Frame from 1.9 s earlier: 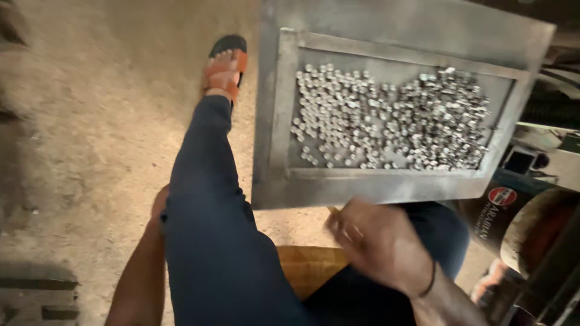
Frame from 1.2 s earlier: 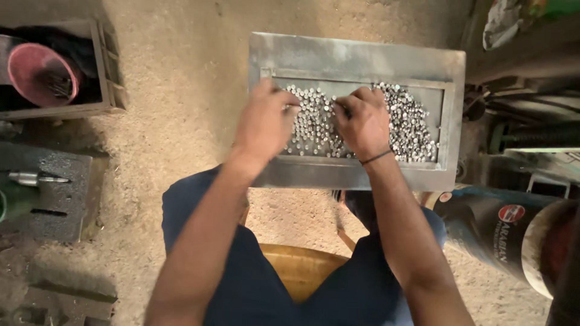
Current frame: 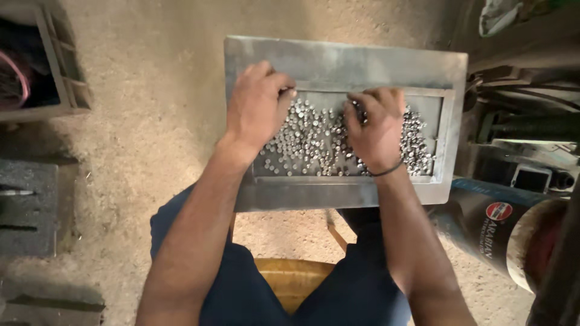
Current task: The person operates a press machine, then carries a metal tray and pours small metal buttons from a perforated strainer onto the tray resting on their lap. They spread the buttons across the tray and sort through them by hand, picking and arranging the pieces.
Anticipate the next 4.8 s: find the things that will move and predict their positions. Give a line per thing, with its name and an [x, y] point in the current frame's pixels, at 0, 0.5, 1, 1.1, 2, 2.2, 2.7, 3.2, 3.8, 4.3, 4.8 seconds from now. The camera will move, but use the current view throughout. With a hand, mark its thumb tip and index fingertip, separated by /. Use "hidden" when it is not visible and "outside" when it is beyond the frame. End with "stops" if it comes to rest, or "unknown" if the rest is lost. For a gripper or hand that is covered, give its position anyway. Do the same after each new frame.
left hand: [294, 95]/[292, 89] [310, 114]/[307, 109] [308, 109]/[305, 103] [309, 110]/[307, 105] [315, 113]/[309, 111] [312, 108]/[307, 107] [302, 99]/[297, 95] [299, 104]/[300, 103] [306, 108]/[300, 105] [306, 110]/[301, 106] [302, 114]/[298, 109]
right hand: [357, 103]/[360, 96] [334, 110]/[336, 103] [347, 104]/[352, 101] [335, 111]/[338, 107] [330, 113]/[330, 110] [337, 106]/[339, 104] [331, 107]/[334, 107] [317, 109]/[320, 108] [324, 114]/[327, 112] [324, 113]/[327, 111] [320, 126]/[323, 124]

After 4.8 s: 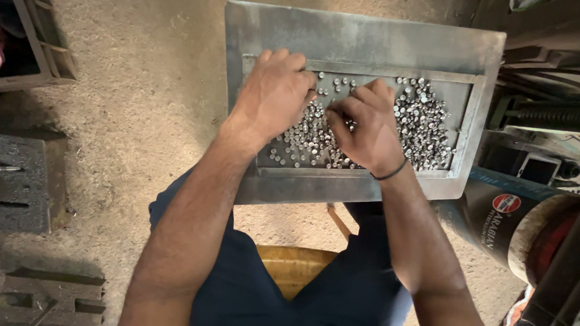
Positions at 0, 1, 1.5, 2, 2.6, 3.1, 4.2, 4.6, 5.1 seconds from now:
left hand: [312, 96]/[307, 89] [306, 102]/[303, 100] [309, 98]/[306, 92] [310, 103]/[307, 97] [307, 101]/[307, 96] [309, 95]/[308, 92] [308, 92]/[301, 88] [305, 84]/[299, 77] [299, 105]/[296, 100]
right hand: [332, 111]/[335, 109] [333, 105]/[336, 104] [329, 110]/[334, 110] [328, 112]/[331, 111] [321, 114]/[323, 108] [322, 117]/[324, 113] [331, 105]/[335, 105] [330, 106]/[333, 104] [317, 118]/[323, 116]

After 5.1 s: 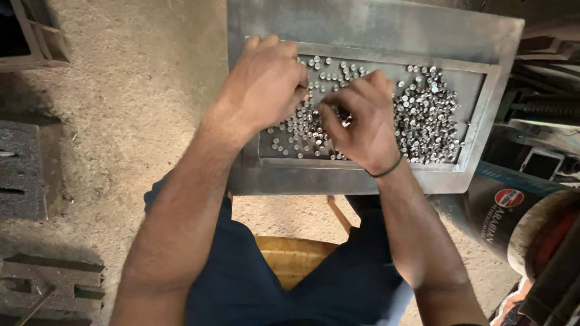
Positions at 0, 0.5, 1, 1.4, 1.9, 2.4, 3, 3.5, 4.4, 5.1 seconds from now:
left hand: [302, 93]/[300, 87] [304, 90]/[300, 85] [306, 116]/[306, 110] [306, 105]/[306, 101] [305, 90]/[304, 86] [308, 110]/[306, 104] [309, 95]/[303, 89] [298, 115]/[299, 111] [300, 100]/[292, 90] [286, 60]/[277, 55]
right hand: [321, 106]/[327, 105] [317, 114]/[322, 112] [321, 106]/[324, 102] [321, 104]/[324, 100] [316, 107]/[318, 98] [332, 96]/[336, 92] [329, 96]/[332, 95] [316, 124]/[320, 115] [321, 112]/[326, 110] [320, 120]/[325, 116]

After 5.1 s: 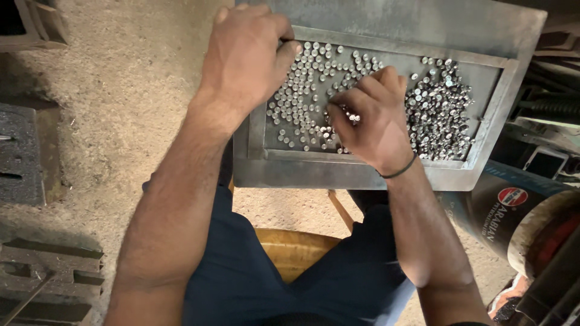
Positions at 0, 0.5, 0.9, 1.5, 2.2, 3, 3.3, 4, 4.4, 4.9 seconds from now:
pile of small metal buttons: [436, 111] [436, 111] [436, 111] [436, 111] [436, 111] [442, 112] [446, 110] [437, 109] [453, 107] [453, 107]
left hand: [296, 47]/[286, 41] [314, 82]/[308, 72] [316, 85]/[319, 83] [313, 97]/[311, 86] [318, 110]/[317, 111] [323, 103]/[316, 98] [340, 87]/[339, 88] [337, 89]/[333, 85] [327, 94]/[325, 90] [334, 96]/[330, 93]
right hand: [328, 111]/[333, 107] [327, 116]/[331, 110] [334, 100]/[344, 93] [341, 99]/[355, 95] [360, 91]/[365, 91] [365, 126]/[422, 75] [374, 119]/[436, 68] [334, 134]/[391, 83] [379, 105]/[403, 79] [369, 100]/[373, 95]

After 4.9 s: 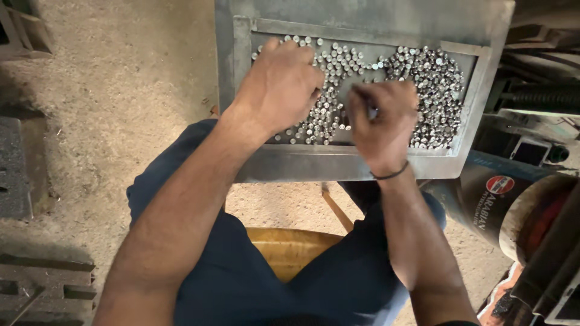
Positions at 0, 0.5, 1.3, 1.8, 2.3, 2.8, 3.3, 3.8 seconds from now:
right hand: [352, 93]/[355, 88] [347, 89]/[349, 79] [341, 96]/[346, 88] [341, 99]/[343, 89] [336, 100]/[337, 95] [347, 113]/[346, 111] [350, 110]/[350, 108] [351, 109]/[352, 107]

